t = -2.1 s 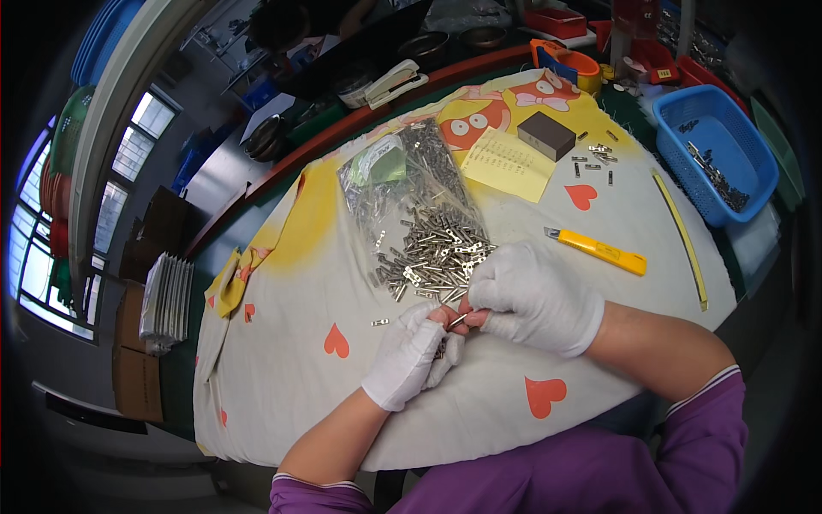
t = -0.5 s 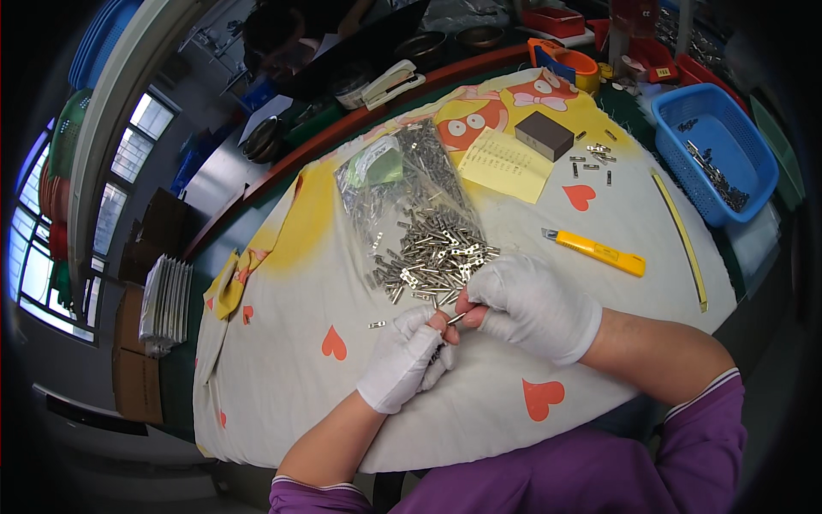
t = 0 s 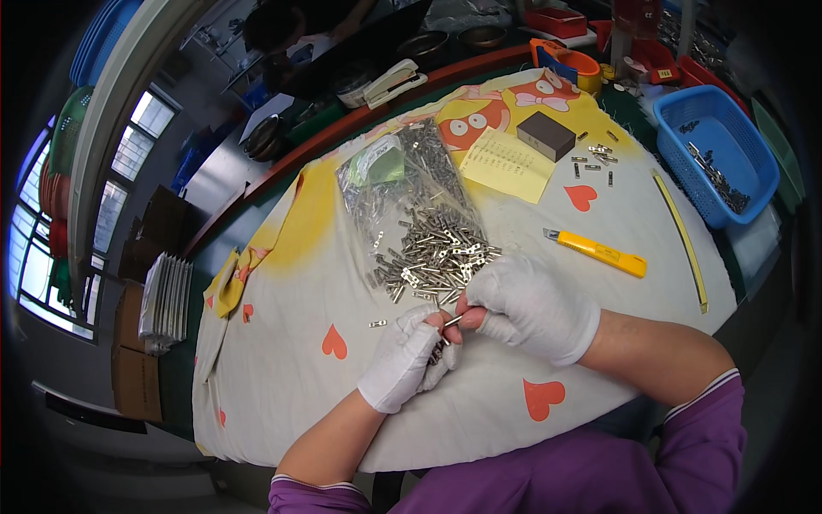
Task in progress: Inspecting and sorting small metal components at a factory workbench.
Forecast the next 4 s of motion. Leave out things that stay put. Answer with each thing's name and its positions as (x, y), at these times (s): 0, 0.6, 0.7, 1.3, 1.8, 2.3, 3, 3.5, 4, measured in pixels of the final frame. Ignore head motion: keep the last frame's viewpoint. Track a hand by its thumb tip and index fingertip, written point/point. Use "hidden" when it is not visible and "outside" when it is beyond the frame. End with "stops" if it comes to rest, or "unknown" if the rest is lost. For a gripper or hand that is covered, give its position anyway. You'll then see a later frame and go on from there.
handful of small metal clips: (437, 351) (421, 345) (420, 344) hidden hidden (438, 349) (401, 312) (409, 321) (507, 369)
small silver metal clip: hidden hidden hidden hidden hidden hidden (428, 353) (473, 319) (550, 332)
left hand: (442, 309)/(453, 337) (422, 307)/(433, 322) (419, 301)/(429, 321) (433, 298)/(438, 314) (449, 309)/(449, 321) (436, 299)/(452, 327) (393, 271)/(410, 280) (407, 284)/(421, 291) (534, 327)/(529, 341)
right hand: (469, 322)/(471, 309) (479, 320)/(483, 306) (479, 326)/(481, 311) (477, 320)/(483, 310) (470, 318)/(470, 304) (473, 319)/(471, 302) (446, 357)/(443, 350) (487, 327)/(481, 313) (553, 345)/(547, 327)

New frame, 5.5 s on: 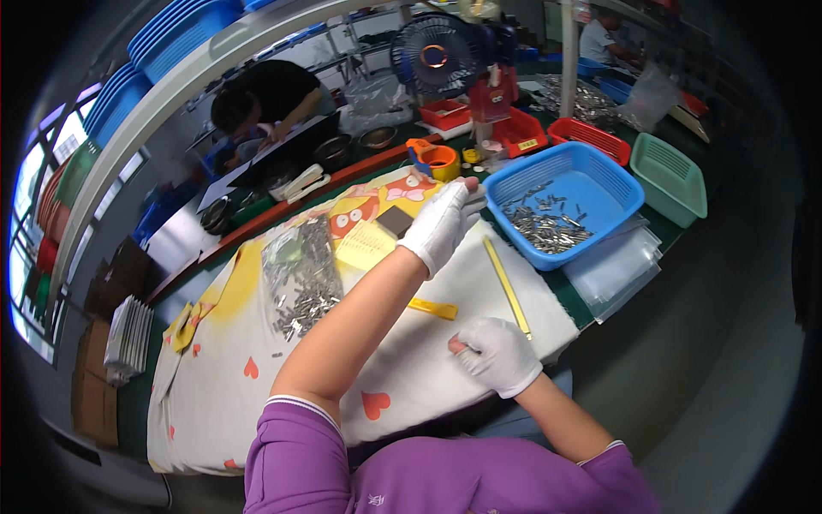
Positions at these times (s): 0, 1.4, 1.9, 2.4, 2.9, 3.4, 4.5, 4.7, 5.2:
small silver metal clip: hidden hidden hidden (351, 374) (340, 370) (340, 369) (342, 368) (338, 364) (335, 364)
left hand: (462, 185)/(475, 188) (325, 384)/(313, 350) (314, 368)/(322, 346) (309, 343)/(316, 344) (335, 372)/(337, 370) (336, 368)/(342, 373) (341, 375)/(338, 372) (329, 360)/(334, 374) (325, 361)/(333, 380)
right hand: (455, 348)/(461, 345) (337, 346)/(323, 350) (355, 349)/(340, 344) (363, 368)/(360, 363) (349, 368)/(352, 357) (346, 361)/(347, 355) (350, 368)/(353, 358) (347, 367)/(345, 357) (342, 364)/(344, 357)

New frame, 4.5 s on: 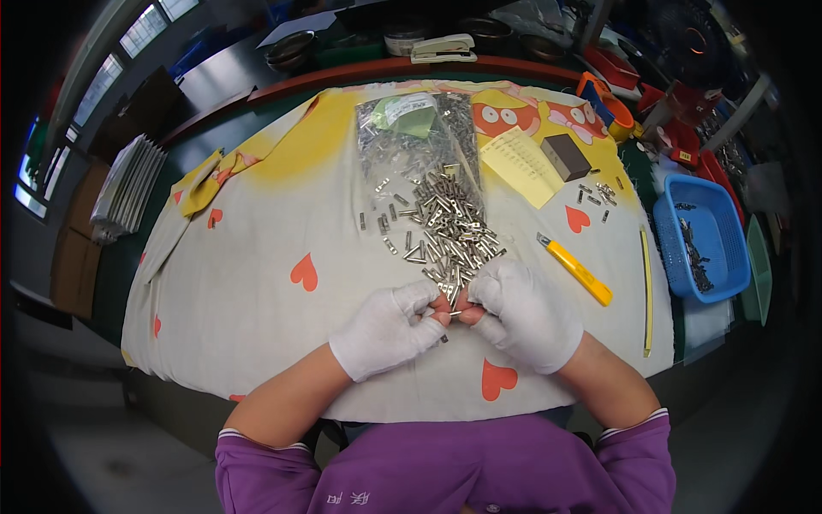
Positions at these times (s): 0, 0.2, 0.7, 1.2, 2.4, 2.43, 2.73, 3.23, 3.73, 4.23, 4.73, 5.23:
left hand: (448, 321)/(441, 314) (444, 298)/(440, 317) (439, 299)/(439, 327) (446, 300)/(448, 323) (455, 318)/(455, 314) (456, 321)/(459, 316) (456, 322)/(458, 321) (443, 300)/(442, 316) (438, 286)/(440, 324) (441, 290)/(443, 326) (420, 269)/(428, 293) (428, 269)/(431, 285)
right hand: (470, 319)/(478, 306) (468, 317)/(474, 304) (466, 313)/(472, 304) (468, 314)/(468, 307) (463, 322)/(479, 309) (461, 323)/(477, 309) (457, 336)/(469, 317) (465, 314)/(470, 301) (465, 310)/(473, 300) (462, 309)/(464, 299) (475, 302)/(479, 297) (472, 300)/(479, 288)

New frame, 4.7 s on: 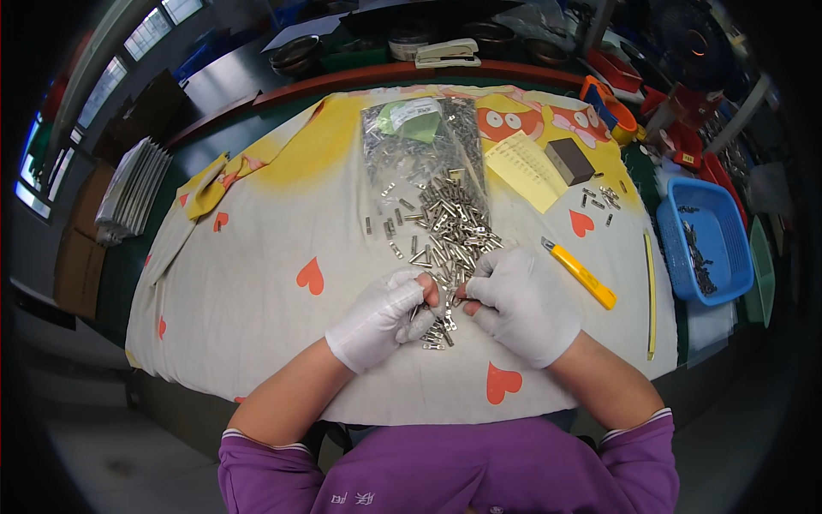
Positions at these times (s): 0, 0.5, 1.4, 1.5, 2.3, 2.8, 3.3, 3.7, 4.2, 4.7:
handful of small metal clips: (416, 311) (417, 310) (418, 308) (418, 311) (425, 331) (408, 310) (418, 311) (420, 322) (422, 336) (403, 308)
left hand: (426, 273)/(433, 296) (434, 273)/(436, 289) (452, 311)/(447, 308) (451, 306)/(446, 310) (448, 292)/(452, 323) (421, 276)/(428, 286) (451, 315)/(449, 312) (443, 289)/(440, 309) (440, 288)/(442, 321) (415, 262)/(416, 295)
right hand: (480, 306)/(484, 301) (477, 304)/(484, 292) (472, 318)/(481, 300) (471, 317)/(482, 299) (466, 315)/(474, 300) (475, 304)/(474, 291) (472, 303)/(481, 294) (470, 307)/(478, 294) (469, 308)/(473, 292) (468, 309)/(466, 294)

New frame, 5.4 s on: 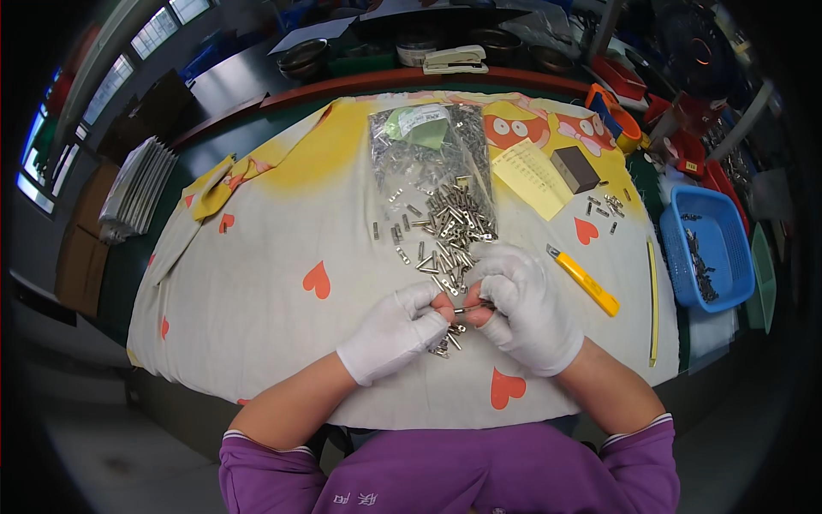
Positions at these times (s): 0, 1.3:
left hand: (453, 311)/(448, 317) (386, 241)/(395, 247)
right hand: (473, 317)/(482, 299) (467, 322)/(475, 316)

